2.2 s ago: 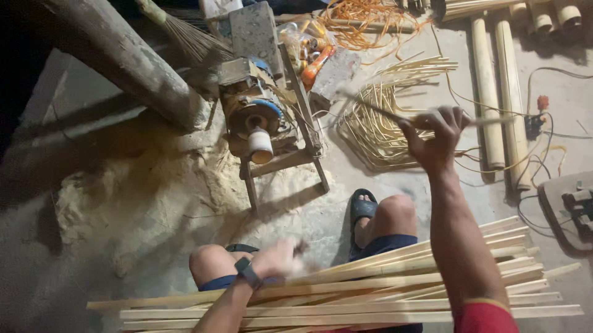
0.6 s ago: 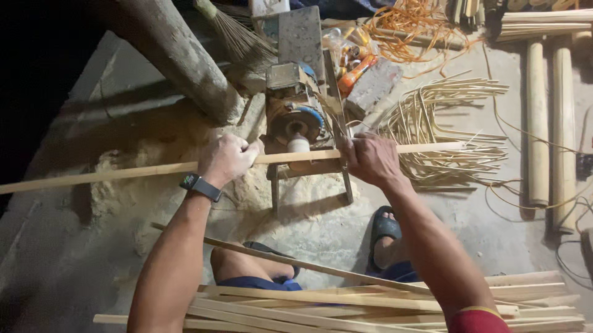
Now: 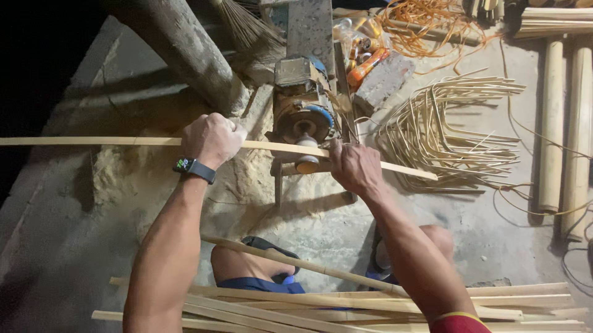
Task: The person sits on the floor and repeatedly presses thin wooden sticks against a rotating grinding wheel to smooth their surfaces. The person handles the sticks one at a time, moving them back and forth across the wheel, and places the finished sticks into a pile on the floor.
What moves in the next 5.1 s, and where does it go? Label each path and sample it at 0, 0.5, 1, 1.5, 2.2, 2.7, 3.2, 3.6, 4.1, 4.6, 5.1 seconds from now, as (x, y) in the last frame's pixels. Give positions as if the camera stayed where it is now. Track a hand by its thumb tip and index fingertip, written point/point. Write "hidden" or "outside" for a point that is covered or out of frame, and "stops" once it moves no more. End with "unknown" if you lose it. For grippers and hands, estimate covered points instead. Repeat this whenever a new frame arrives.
thin bamboo strip: (222, 142) (207, 140) (192, 143) (190, 151) (277, 163) (292, 165) (302, 207) (209, 208) (289, 172) (277, 148) (269, 146)
left hand: (245, 125)/(234, 136) (249, 124)/(240, 130) (252, 127)/(248, 134) (260, 133)/(252, 146) (274, 157)/(273, 166) (291, 172)/(293, 168) (299, 221)/(304, 222) (218, 196)/(231, 217) (217, 161)/(209, 160) (253, 126)/(248, 134) (256, 126)/(251, 133)
right hand: (333, 141)/(342, 164) (338, 149)/(333, 164) (330, 158)/(321, 179) (321, 163)/(305, 168) (329, 159)/(317, 177) (328, 161)/(315, 178) (341, 175)/(326, 193) (388, 180)/(422, 156) (364, 167)/(367, 176) (357, 146)/(362, 166) (354, 160)/(349, 173)

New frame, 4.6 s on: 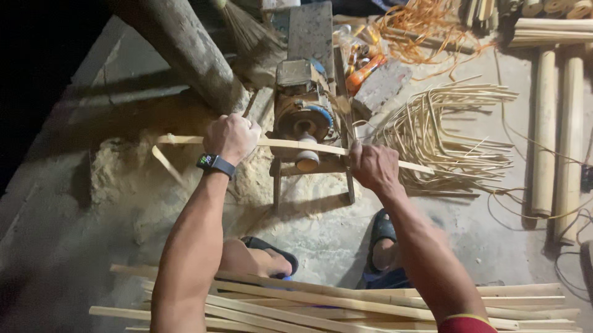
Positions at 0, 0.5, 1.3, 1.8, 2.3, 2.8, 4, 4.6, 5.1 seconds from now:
thin bamboo strip: (278, 143) (270, 142) (278, 147) (279, 153) (285, 165) (295, 163) (460, 161) hidden hidden
thin bamboo strip: hidden hidden hidden hidden hidden hidden hidden (334, 241) (241, 147)
left hand: (255, 122)/(250, 129) (259, 121)/(254, 128) (269, 124)/(261, 134) (275, 133)/(271, 152) (280, 151)/(288, 159) (290, 158)/(292, 165) (341, 263)/(330, 253) (291, 239)/(293, 243) (271, 126)/(266, 139)
right hand: (355, 142)/(359, 161) (351, 156)/(347, 169) (309, 175)/(307, 189) (315, 173)/(310, 184) (319, 173)/(314, 187) (326, 167)/(316, 183) (455, 157)/(472, 166) (390, 231)/(392, 232) (354, 140)/(364, 162)

